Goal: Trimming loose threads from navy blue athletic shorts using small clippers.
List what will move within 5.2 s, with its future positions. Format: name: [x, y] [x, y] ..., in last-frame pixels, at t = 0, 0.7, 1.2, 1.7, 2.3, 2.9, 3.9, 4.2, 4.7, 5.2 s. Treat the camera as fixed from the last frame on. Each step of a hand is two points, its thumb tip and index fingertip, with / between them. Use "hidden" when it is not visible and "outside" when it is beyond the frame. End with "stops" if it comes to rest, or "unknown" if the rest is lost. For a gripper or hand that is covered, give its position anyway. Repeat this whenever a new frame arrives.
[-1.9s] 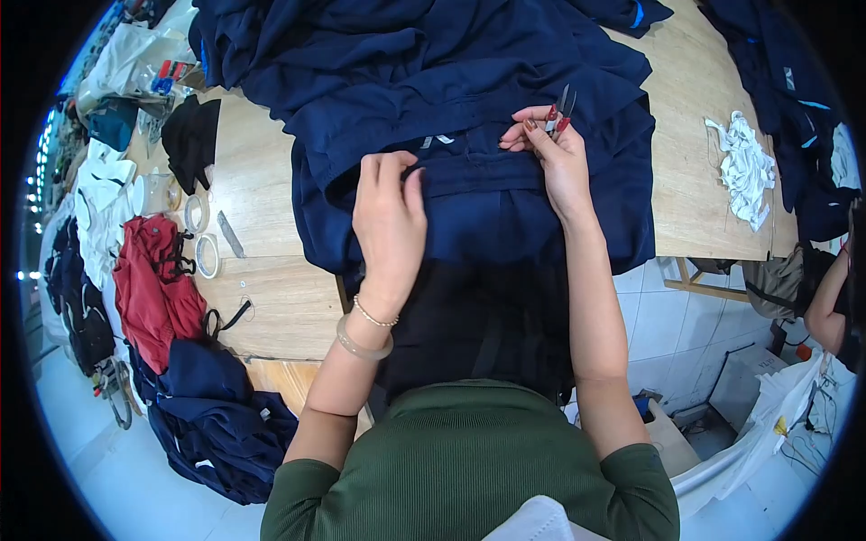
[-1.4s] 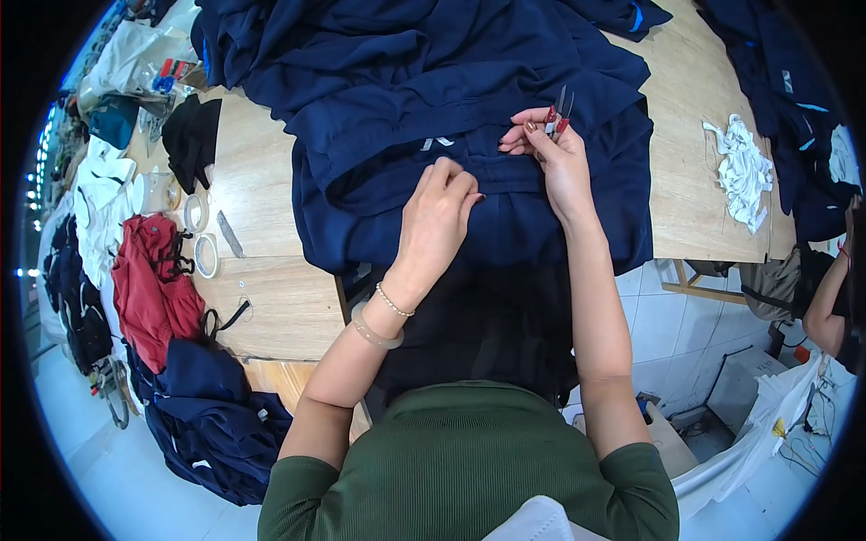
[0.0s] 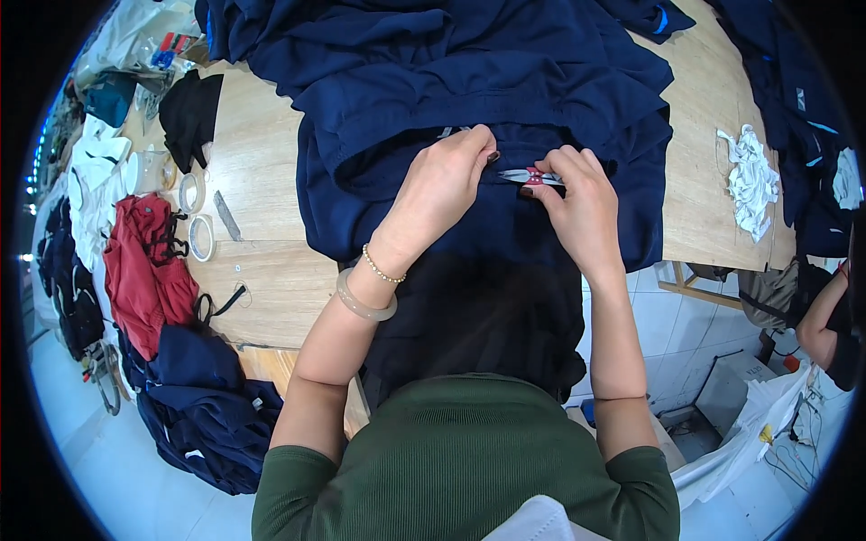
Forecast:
red-handled thread clippers: [534, 177] [588, 160] [567, 160] [542, 173] [547, 168] [519, 168] [518, 170] [590, 140] [575, 139] [581, 137]
left hand: [487, 150]/[482, 151] [469, 200]/[454, 183] [492, 163]/[492, 161] [479, 146]/[479, 149] [469, 154]/[471, 159] [473, 151]/[476, 156] [473, 145]/[476, 153] [538, 296]/[531, 289] [487, 161]/[483, 156] [471, 145]/[468, 145]
right hand: [536, 187]/[549, 176] [574, 169]/[585, 158] [558, 171]/[574, 157] [540, 182]/[555, 171] [544, 179]/[559, 167] [521, 176]/[533, 167] [524, 177]/[536, 166] [576, 149]/[588, 140] [566, 140]/[571, 136] [571, 135]/[575, 133]

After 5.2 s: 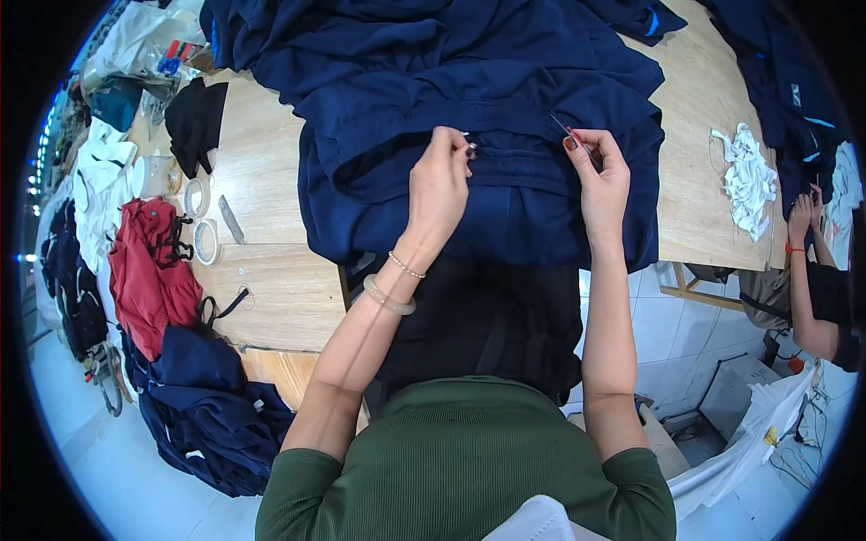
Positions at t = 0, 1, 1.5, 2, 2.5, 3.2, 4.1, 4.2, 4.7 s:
red-handled thread clippers: [575, 141] [586, 159] [562, 197] [552, 207] [593, 159] [557, 191] [596, 145] [594, 143] [571, 126]
left hand: [468, 151]/[465, 150] [481, 165]/[491, 173] [488, 162]/[503, 178] [488, 158]/[501, 175] [477, 166]/[495, 180] [478, 161]/[500, 177] [480, 215]/[479, 218] [477, 214]/[474, 213] [487, 176]/[489, 145]
right hand: [566, 138]/[569, 137] [550, 160]/[548, 153] [538, 177]/[543, 169] [537, 185]/[530, 168] [578, 169]/[575, 169] [543, 201]/[567, 192] [596, 151]/[579, 143] [595, 149]/[576, 141] [569, 128]/[561, 124]

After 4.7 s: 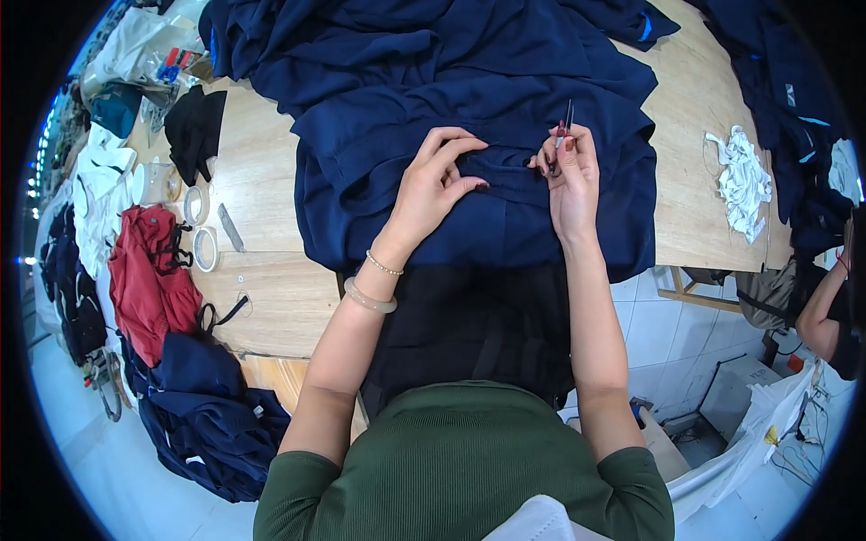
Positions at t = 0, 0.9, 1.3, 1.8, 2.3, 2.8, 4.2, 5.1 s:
red-handled thread clippers: [563, 133] [563, 129] [560, 129] [563, 127] [553, 176] [515, 215] [551, 163] [517, 143]
left hand: [480, 185]/[482, 154] [358, 156]/[351, 152] [471, 207]/[466, 204] [481, 213]/[469, 210] [468, 205]/[472, 202] [476, 205]/[477, 200] [413, 181]/[410, 177] [458, 176]/[458, 167]
right hand: [560, 135]/[552, 132] [570, 129]/[549, 128] [567, 129]/[546, 128] [567, 126]/[548, 126] [562, 187]/[545, 191] [519, 213]/[519, 229] [554, 155]/[541, 169] [519, 137]/[509, 152]

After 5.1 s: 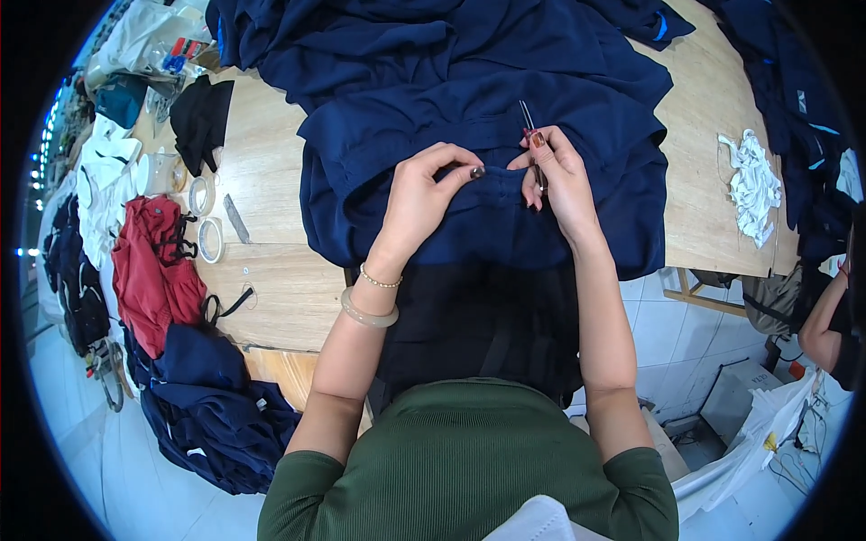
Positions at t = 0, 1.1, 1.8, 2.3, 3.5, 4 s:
red-handled thread clippers: [533, 139] [541, 197] [523, 210] [517, 207] [529, 136] [537, 120]
left hand: [473, 170]/[473, 162] [477, 195]/[475, 193] [473, 172]/[470, 172] [466, 160]/[465, 159] [435, 188]/[445, 190] [498, 203]/[473, 171]
right hand: [536, 133]/[525, 148] [537, 202]/[543, 200] [515, 216]/[524, 215] [508, 217]/[519, 213] [534, 127]/[519, 144] [547, 111]/[526, 127]

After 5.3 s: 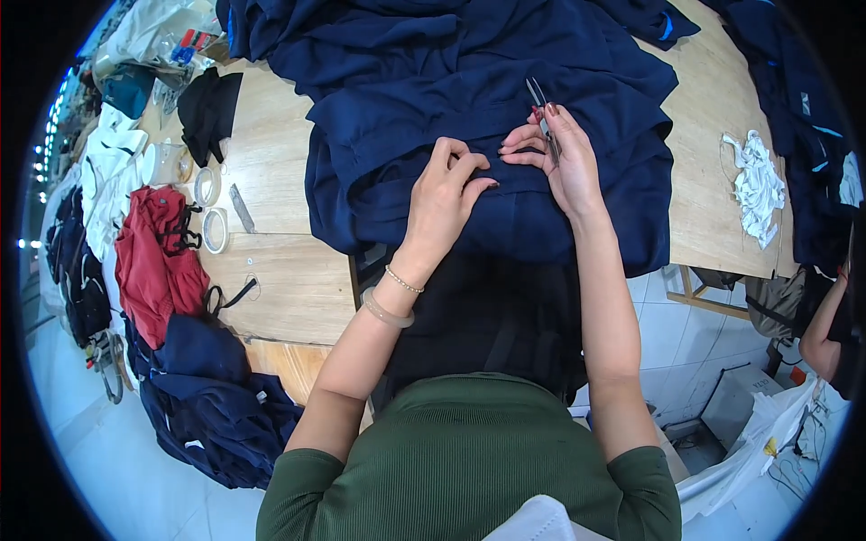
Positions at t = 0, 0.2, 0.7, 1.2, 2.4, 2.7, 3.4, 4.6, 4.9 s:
red-handled thread clippers: hidden hidden [546, 113] [547, 113] [520, 151] [521, 150] [517, 146] [514, 149] [506, 152]
left hand: [488, 181]/[482, 167] [488, 175]/[484, 168] [377, 134]/[378, 132] [475, 170]/[478, 160] [477, 150]/[478, 148] [472, 149]/[473, 148] [469, 142]/[470, 141] [465, 134]/[467, 135] [470, 134]/[471, 136]

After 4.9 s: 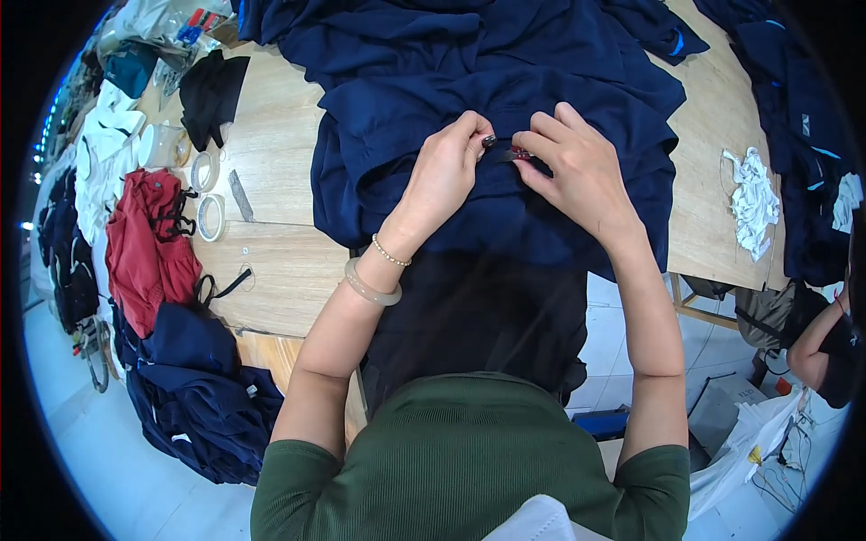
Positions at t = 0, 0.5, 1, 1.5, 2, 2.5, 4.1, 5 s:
red-handled thread clippers: [517, 154] [676, 173] [573, 258] [610, 200] [659, 205] [656, 191] [696, 220] [606, 225]
navy blue athletic shorts: [491, 162] [492, 169] [497, 168] [496, 169] [498, 167] [495, 168] [495, 196] [499, 199]
left hand: [482, 134]/[482, 136] [369, 313]/[362, 310] [363, 185]/[349, 193] [361, 179]/[342, 150] [355, 176]/[341, 156] [313, 159]/[329, 152] [587, 195]/[586, 188] [568, 209]/[568, 205]
right hand: [526, 162]/[526, 145] [668, 170]/[668, 157] [570, 261]/[565, 251] [593, 195]/[625, 163] [652, 196]/[655, 197] [649, 173]/[645, 173] [692, 218]/[677, 215] [611, 217]/[595, 242]

